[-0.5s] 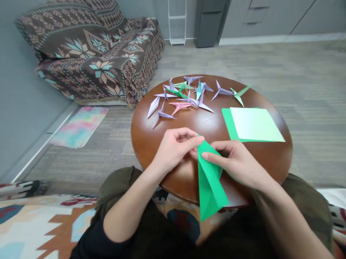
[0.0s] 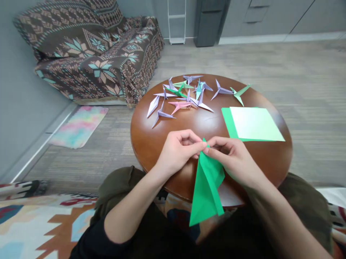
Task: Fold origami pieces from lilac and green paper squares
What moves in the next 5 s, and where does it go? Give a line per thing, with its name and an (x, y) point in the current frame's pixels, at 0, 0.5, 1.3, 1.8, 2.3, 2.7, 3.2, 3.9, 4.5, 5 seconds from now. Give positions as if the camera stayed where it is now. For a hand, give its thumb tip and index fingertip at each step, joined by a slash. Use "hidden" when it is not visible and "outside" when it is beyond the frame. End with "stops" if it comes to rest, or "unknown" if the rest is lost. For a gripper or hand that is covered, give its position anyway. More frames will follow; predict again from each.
green paper square being folded: (207, 183) (212, 180) (205, 167) (209, 171) (206, 164) (206, 165) (210, 174) (211, 182) (212, 173) (212, 179)
left hand: (214, 147)/(203, 147) (212, 140)/(201, 145) (211, 144)/(202, 146) (212, 145)/(203, 148) (208, 139)/(198, 144) (209, 150)/(204, 148) (198, 155)/(194, 156) (187, 147)/(189, 149) (199, 147)/(193, 151) (213, 153)/(199, 154)
right hand: (200, 151)/(204, 157) (201, 152)/(207, 157) (200, 155)/(197, 156) (203, 150)/(204, 155) (206, 152)/(208, 157) (207, 154)/(207, 159) (207, 162)/(210, 168) (209, 170)/(215, 175) (211, 162)/(214, 169) (205, 154)/(208, 159)

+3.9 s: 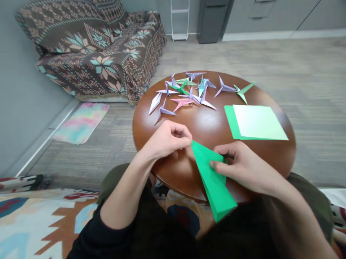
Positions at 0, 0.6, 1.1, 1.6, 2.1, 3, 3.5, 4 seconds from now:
green paper square being folded: (213, 178) (214, 170) (214, 176) (206, 165) (207, 150) (205, 138) (211, 141) (211, 144)
left hand: (189, 144)/(191, 146) (201, 144)/(196, 148) (216, 150)/(201, 151) (207, 139)/(193, 142) (204, 128)/(197, 130) (205, 128)/(212, 125) (210, 134)/(208, 126) (208, 130)/(201, 129)
right hand: (211, 167)/(217, 172) (213, 159)/(216, 166) (207, 151)/(211, 156) (208, 156)/(214, 162) (213, 146)/(217, 150) (207, 144)/(206, 147) (213, 138)/(215, 144) (216, 141)/(225, 140)

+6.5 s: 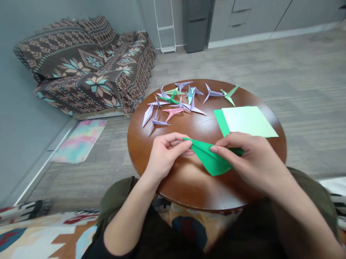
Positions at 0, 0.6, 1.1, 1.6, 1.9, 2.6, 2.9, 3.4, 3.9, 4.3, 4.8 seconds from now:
green paper square being folded: (211, 156) (211, 160) (211, 161) (211, 163) (211, 163) (211, 163) (208, 164) (205, 160) (206, 165) (204, 164) (205, 166)
left hand: (195, 145)/(192, 142) (193, 143)/(192, 143) (190, 139)/(189, 140) (195, 144)/(194, 144) (195, 143)/(193, 144) (182, 132)/(180, 137) (203, 152)/(202, 151) (201, 149)/(200, 150) (204, 151)/(203, 151) (198, 147)/(195, 151) (185, 135)/(182, 140)
right hand: (212, 147)/(213, 155) (211, 148)/(214, 159) (212, 149)/(216, 161) (211, 149)/(214, 162) (211, 149)/(213, 162) (211, 151)/(214, 165) (209, 150)/(211, 162) (210, 153)/(209, 162) (209, 154)/(209, 163) (208, 156)/(209, 166) (210, 157)/(210, 168)

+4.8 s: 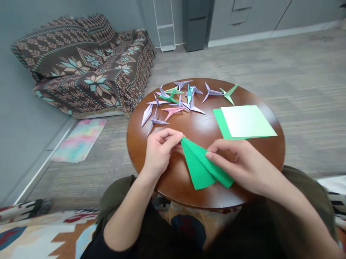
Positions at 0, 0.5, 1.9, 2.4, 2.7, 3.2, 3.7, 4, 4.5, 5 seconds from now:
left hand: (184, 134)/(181, 139) (191, 141)/(188, 143) (181, 132)/(182, 137) (194, 143)/(187, 150) (195, 145)/(190, 152) (189, 139)/(188, 142) (209, 166)/(206, 159) (208, 163)/(204, 156) (204, 162)/(194, 165) (206, 164)/(195, 167)

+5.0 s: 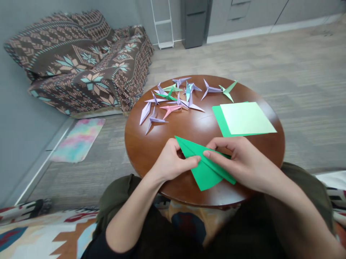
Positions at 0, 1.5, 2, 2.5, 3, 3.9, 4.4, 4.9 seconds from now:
green paper square being folded: (204, 165) (211, 171) (208, 166) (205, 164) (209, 172) (201, 152) (202, 141) (196, 140)
left hand: (205, 163)/(194, 165) (183, 147)/(186, 150) (211, 168)/(197, 164) (205, 162)/(196, 164) (192, 157)/(189, 157) (204, 147)/(196, 151) (195, 135)/(190, 146) (195, 143)/(195, 121)
right hand: (204, 154)/(206, 164) (207, 162)/(213, 172) (205, 157)/(209, 167) (204, 155)/(208, 165) (205, 162)/(212, 172) (205, 148)/(206, 149) (209, 144)/(200, 149) (203, 143)/(195, 141)

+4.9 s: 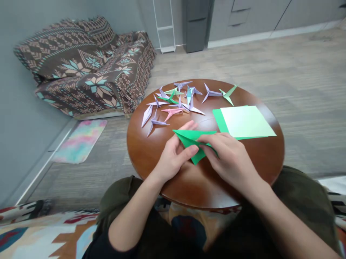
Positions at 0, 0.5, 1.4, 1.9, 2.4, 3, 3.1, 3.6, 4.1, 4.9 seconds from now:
green paper square being folded: (196, 142) (191, 147) (195, 152) (199, 133) (197, 134) (195, 143) (192, 140) (192, 139) (191, 141) (189, 143)
left hand: (196, 145)/(196, 124) (185, 136)/(185, 123) (182, 137)/(179, 119) (181, 137)/(184, 130) (181, 137)/(178, 130) (194, 141)/(186, 129) (190, 137)/(180, 125) (184, 141)/(190, 135) (200, 156)/(195, 140) (185, 136)/(169, 152)
right hand: (203, 145)/(196, 143) (206, 137)/(211, 123) (207, 142)/(207, 134) (214, 134)/(217, 122) (215, 132)/(218, 124) (210, 132)/(214, 135) (209, 134)/(215, 129) (206, 148)/(204, 133) (208, 139)/(206, 139) (203, 140)/(213, 143)

